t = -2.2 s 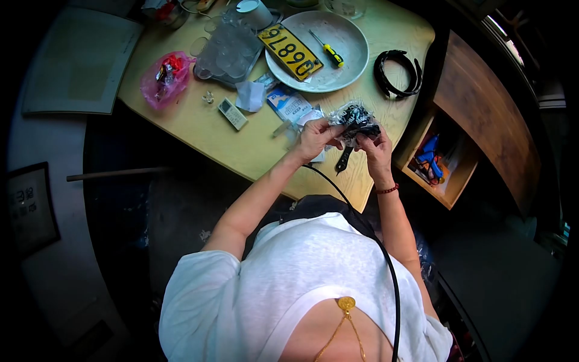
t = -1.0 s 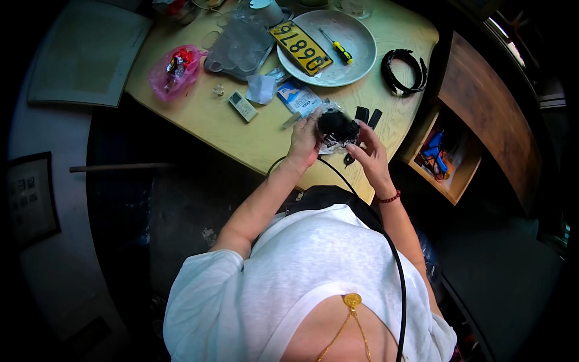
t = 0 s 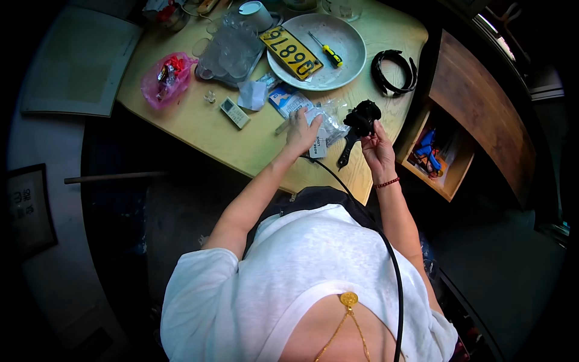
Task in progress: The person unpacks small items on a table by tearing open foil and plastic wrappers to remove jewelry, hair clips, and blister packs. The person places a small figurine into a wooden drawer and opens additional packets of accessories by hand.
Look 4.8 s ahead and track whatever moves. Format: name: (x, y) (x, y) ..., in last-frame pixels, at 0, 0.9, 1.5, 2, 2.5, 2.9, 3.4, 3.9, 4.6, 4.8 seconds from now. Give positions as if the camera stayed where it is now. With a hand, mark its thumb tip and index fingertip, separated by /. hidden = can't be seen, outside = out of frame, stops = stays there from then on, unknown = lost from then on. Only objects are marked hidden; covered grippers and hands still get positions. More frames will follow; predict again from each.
black hair claw clip: (363, 118) (345, 147) (361, 146) (354, 143) (358, 156) (368, 147) (345, 126) (333, 148) (336, 156) (344, 153)
clear plastic wrapper: (329, 119) (330, 111) (330, 111) (330, 111) (330, 111) (332, 113) (316, 121) (322, 132) stops
left hand: (318, 116)/(304, 111) (346, 173)/(343, 127) (350, 165)/(345, 127) (348, 163)/(341, 128) (333, 151)/(328, 136) (327, 105)/(320, 99) (326, 127)/(324, 121) (311, 134)/(306, 135) (325, 146)/(320, 144) (303, 138)/(298, 138)
right hand: (378, 122)/(376, 120) (353, 160)/(359, 131) (381, 135)/(371, 137) (375, 132)/(362, 134) (376, 141)/(353, 143) (388, 137)/(367, 137) (349, 121)/(345, 117) (329, 143)/(330, 141) (337, 150)/(330, 149) (352, 146)/(334, 145)

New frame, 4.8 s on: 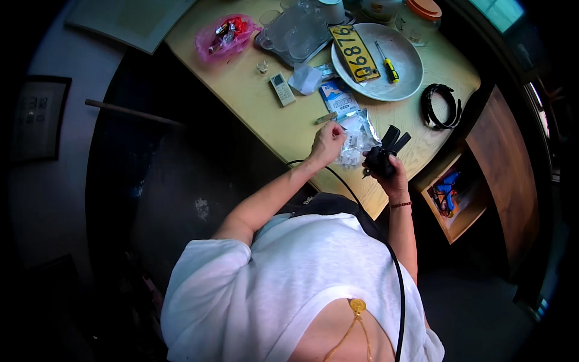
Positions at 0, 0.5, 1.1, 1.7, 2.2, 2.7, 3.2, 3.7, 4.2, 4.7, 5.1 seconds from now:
black hair claw clip: (379, 162) (365, 112) (260, 66) (252, 70) (224, 38) (232, 40) (213, 46) (234, 37) (224, 42) (231, 66) (235, 72)
pink plastic bag of wrappers: (224, 37) (224, 37) (224, 39) (224, 37) (228, 49) (232, 64) (218, 58) (240, 69) (237, 58) (249, 67) (245, 64)
left hand: (345, 135)/(340, 133) (290, 77)/(284, 69) (224, 45)/(227, 28) (232, 41)/(223, 25) (230, 47)/(234, 43) (235, 69)/(235, 67) (228, 55)/(229, 50) (236, 74)/(239, 71) (223, 65)/(227, 58) (233, 51)/(238, 49) (235, 39)/(237, 38)
right hand: (389, 157)/(372, 151) (377, 105)/(363, 97) (257, 55)/(258, 60) (245, 77)/(254, 65) (222, 34)/(224, 34) (225, 42)/(232, 38) (211, 39)/(204, 48) (229, 42)/(234, 35) (219, 36)/(219, 44) (229, 70)/(231, 63) (235, 74)/(233, 67)

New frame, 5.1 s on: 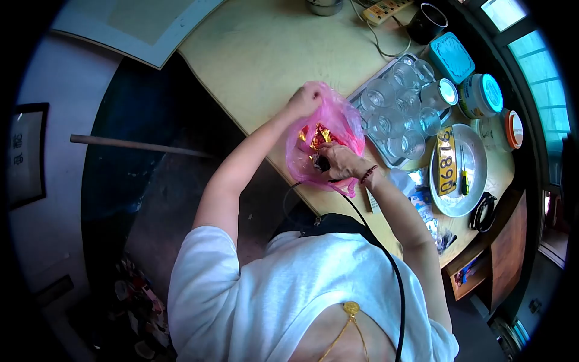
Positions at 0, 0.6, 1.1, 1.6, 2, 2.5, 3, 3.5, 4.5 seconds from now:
black hair claw clip: (322, 163) (325, 104) (328, 112) stops
silver foil pouch: (418, 179) (418, 179) (418, 179) (418, 179) (420, 183) (423, 188) (438, 248) (440, 275) (444, 265)
white paper piece: (401, 182) (401, 182) (397, 190) (390, 197) (392, 188) (397, 196) stops
left hand: (319, 102)/(321, 100) (303, 87)/(307, 86) (389, 181)/(396, 174) (391, 202)/(401, 187) (388, 200)/(388, 190) (407, 205)/(404, 193) (435, 252)/(435, 246) (436, 283)/(443, 270) (450, 257)/(444, 250)
right hand: (326, 172)/(320, 155) (315, 105)/(319, 106) (384, 203)/(393, 195) (400, 204)/(407, 198) (416, 187)/(420, 179) (416, 203)/(434, 193) (431, 264)/(431, 260) (442, 285)/(457, 276) (441, 275)/(439, 269)

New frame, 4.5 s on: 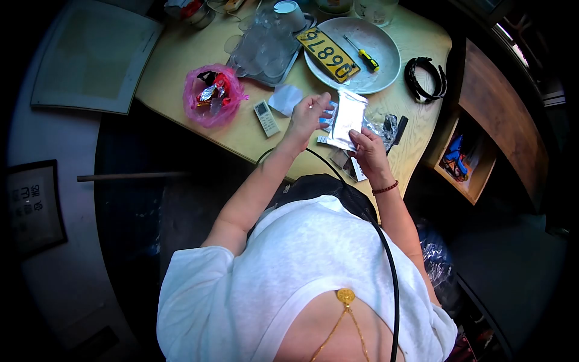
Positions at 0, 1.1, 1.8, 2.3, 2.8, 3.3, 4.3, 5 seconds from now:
silver foil pouch: (347, 119) (342, 122) (341, 121) (340, 121) (344, 132) (343, 134) (352, 142) (350, 144)
left hand: (325, 96)/(328, 102) (326, 105)/(330, 111) (324, 104)/(329, 111) (324, 103)/(325, 107) (340, 136)/(341, 137) (335, 125)/(343, 133) (349, 132)/(349, 119) (356, 129)/(356, 127)
right hand: (351, 132)/(348, 129) (359, 137)/(359, 137) (357, 136)/(357, 139) (362, 135)/(357, 138) (374, 126)/(367, 130) (369, 130)/(366, 135) (351, 125)/(360, 117) (368, 127)/(370, 126)

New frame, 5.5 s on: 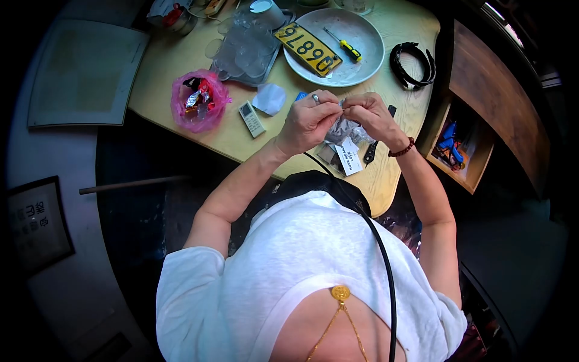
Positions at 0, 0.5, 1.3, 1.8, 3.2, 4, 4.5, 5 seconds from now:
silver foil pouch: (346, 129) (312, 103) (307, 129) (301, 121) (316, 116) (312, 126) (311, 135) (330, 127)
silver blister pack: hidden hidden hidden hidden hidden (310, 113) (322, 125) (335, 137)
torn foil strip: hidden (372, 103) (340, 111) hidden hidden hidden hidden hidden
left hand: (337, 116)/(340, 113) (297, 89)/(297, 89) (311, 119)/(309, 114) (320, 133)/(304, 110) (315, 117)/(316, 99) (301, 93)/(319, 96) (309, 101)/(326, 107) (330, 114)/(341, 108)
right hand: (348, 111)/(344, 118) (377, 98)/(369, 102) (307, 139)/(307, 128) (309, 121)/(311, 123) (320, 117)/(324, 128) (322, 121)/(328, 112) (322, 129)/(323, 114) (345, 147)/(343, 145)

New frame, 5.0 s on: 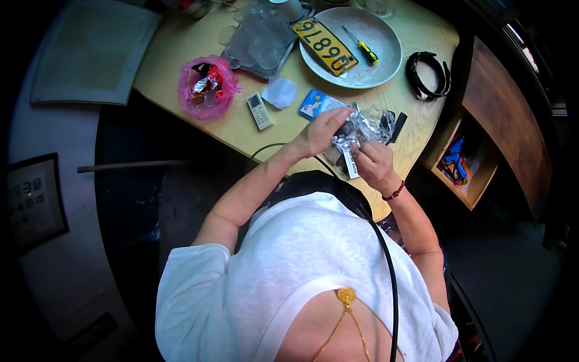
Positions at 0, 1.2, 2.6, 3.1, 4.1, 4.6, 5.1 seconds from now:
silver foil pouch: (342, 131) (320, 137) (320, 128) (304, 130) (302, 125) (305, 132) (312, 149)
silver blister pack: (346, 142) (343, 119) (349, 111) (335, 125) (328, 128) (347, 119) (325, 138)
left hand: (345, 118)/(355, 113) (338, 110)/(345, 109) (334, 118)/(334, 105) (320, 123)/(324, 113) (314, 119)/(318, 111) (314, 95)/(328, 107) (323, 110)/(335, 121)
right hand: (355, 154)/(354, 151) (366, 122)/(365, 128) (352, 128)/(348, 128) (355, 128)/(353, 135) (343, 135)/(342, 144) (359, 125)/(358, 133) (339, 136)/(338, 136)

